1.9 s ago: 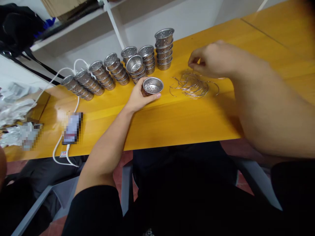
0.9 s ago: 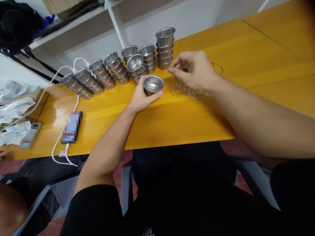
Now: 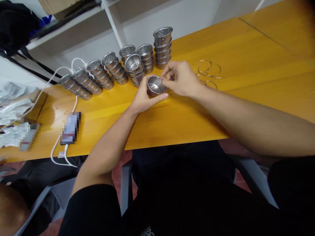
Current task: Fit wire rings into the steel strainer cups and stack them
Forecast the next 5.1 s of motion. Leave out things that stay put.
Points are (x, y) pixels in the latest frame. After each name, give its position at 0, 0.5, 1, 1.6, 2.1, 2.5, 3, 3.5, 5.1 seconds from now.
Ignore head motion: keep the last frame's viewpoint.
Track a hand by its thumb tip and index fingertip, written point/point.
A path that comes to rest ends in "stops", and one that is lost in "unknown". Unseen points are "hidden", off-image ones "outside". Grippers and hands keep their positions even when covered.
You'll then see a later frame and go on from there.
steel strainer cup: (156, 86) (154, 86) (154, 85) (153, 85) (151, 83) (150, 83) (160, 74) (155, 79) hidden
steel strainer cup: (163, 35) (163, 35) (163, 35) (163, 35) (163, 35) (163, 35) (163, 35) (163, 35) (161, 80)
left hand: (166, 98)/(157, 76) (161, 98)/(156, 79) (161, 97)/(157, 78) (160, 97)/(157, 78) (157, 95)/(151, 72) (158, 94)/(152, 74) (130, 70)/(129, 79) (148, 81)/(141, 89) (160, 96)/(154, 76)
right hand: (150, 85)/(162, 79) (158, 92)/(163, 82) (152, 92)/(162, 84) (150, 91)/(161, 85) (155, 88)/(156, 85) (155, 96)/(151, 90) (161, 83)/(164, 78) (158, 83)/(156, 79) (160, 92)/(160, 61)

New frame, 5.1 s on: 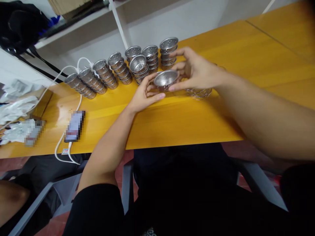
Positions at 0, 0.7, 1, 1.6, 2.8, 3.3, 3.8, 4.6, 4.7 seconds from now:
steel strainer cup: (166, 81) (158, 87) (157, 86) (154, 87) hidden (157, 86) stops
thin wire ring: hidden hidden (185, 85) (180, 72) (166, 75) (163, 79) (162, 82) (161, 85) (160, 85)
right hand: (164, 93)/(165, 62) (191, 87)/(187, 87) (190, 84)/(187, 88) (179, 71)/(177, 72) (158, 78)/(166, 78) (153, 83)/(161, 81) (152, 84)/(161, 82) (156, 92)/(164, 86) (156, 90)/(162, 86)

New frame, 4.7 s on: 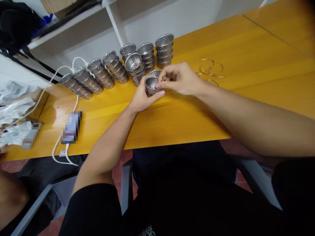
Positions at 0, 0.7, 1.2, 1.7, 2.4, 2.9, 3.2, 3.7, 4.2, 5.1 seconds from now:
steel strainer cup: (153, 85) (151, 82) (152, 82) (150, 82) (156, 70) stops
left hand: (162, 95)/(156, 76) (159, 91)/(151, 70) (159, 93)/(152, 71) (158, 92)/(149, 68) (160, 93)/(154, 84) (160, 96)/(156, 90) (161, 97)/(157, 90) stops
right hand: (152, 89)/(159, 84) (157, 92)/(152, 87) (156, 94)/(149, 89) (156, 94)/(153, 82) (156, 78)/(159, 73) (156, 77)/(157, 68) (169, 55)/(171, 40) (161, 58)/(167, 37) (161, 59)/(170, 35) (160, 61)/(170, 33)

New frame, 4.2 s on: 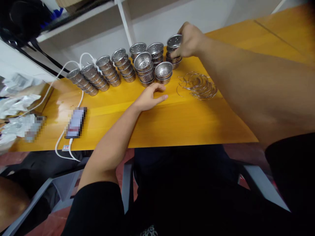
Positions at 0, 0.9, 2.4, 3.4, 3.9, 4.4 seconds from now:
steel strainer cup: (173, 50) (172, 51) (165, 84) (163, 83) (159, 85) (158, 84)
steel strainer cup: (174, 42) (173, 43) (202, 58) (197, 60) stops
thin wire ring: hidden hidden hidden (193, 87) (194, 81) (198, 71)
left hand: (167, 98)/(164, 91) (168, 98)/(165, 91) (169, 95)/(164, 75) (168, 94)/(162, 74) (168, 96)/(161, 77) (163, 97)/(158, 75)
right hand: (170, 59)/(180, 35) (169, 61)/(181, 33) (192, 67)/(207, 47) (196, 87)/(194, 89) (199, 79)/(195, 79) (201, 72)/(194, 69)

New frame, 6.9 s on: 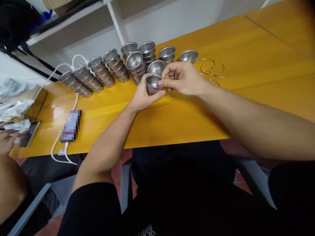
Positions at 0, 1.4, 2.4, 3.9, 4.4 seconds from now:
steel strainer cup: (154, 84) (153, 83) (157, 63) stops
steel strainer cup: (188, 56) (188, 56) (188, 56) (192, 36) (154, 82)
left hand: (162, 95)/(156, 75) (160, 94)/(153, 74) (157, 89)/(149, 77) (158, 91)/(155, 84) (163, 94)/(156, 76)
right hand: (153, 89)/(163, 81) (157, 94)/(152, 89) (151, 81)/(151, 64) (193, 49)/(189, 45) (165, 91)/(162, 82)

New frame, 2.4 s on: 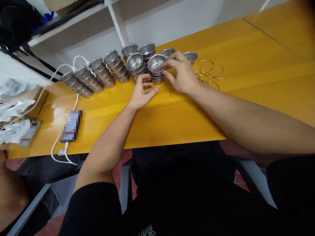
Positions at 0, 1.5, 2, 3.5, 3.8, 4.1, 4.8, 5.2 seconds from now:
steel strainer cup: (190, 58) (191, 37) (155, 83) (153, 84) (153, 83) (153, 83) (152, 82) (152, 84)
thin wire ring: hidden hidden hidden (178, 70) (174, 70) (172, 69) (168, 71) (169, 69)
left hand: (157, 89)/(149, 77) (158, 91)/(155, 84) (163, 95)/(156, 77) (159, 100)/(153, 76) (157, 98)/(151, 73) (157, 96)/(153, 72) (157, 95)/(153, 72) (160, 98)/(152, 75)
right hand: (152, 82)/(151, 65) (193, 50)/(189, 46) (165, 91)/(163, 83) (179, 68)/(174, 67) (169, 73)/(167, 68) (164, 71)/(166, 71) (168, 71)/(164, 74) (162, 66)/(164, 72)

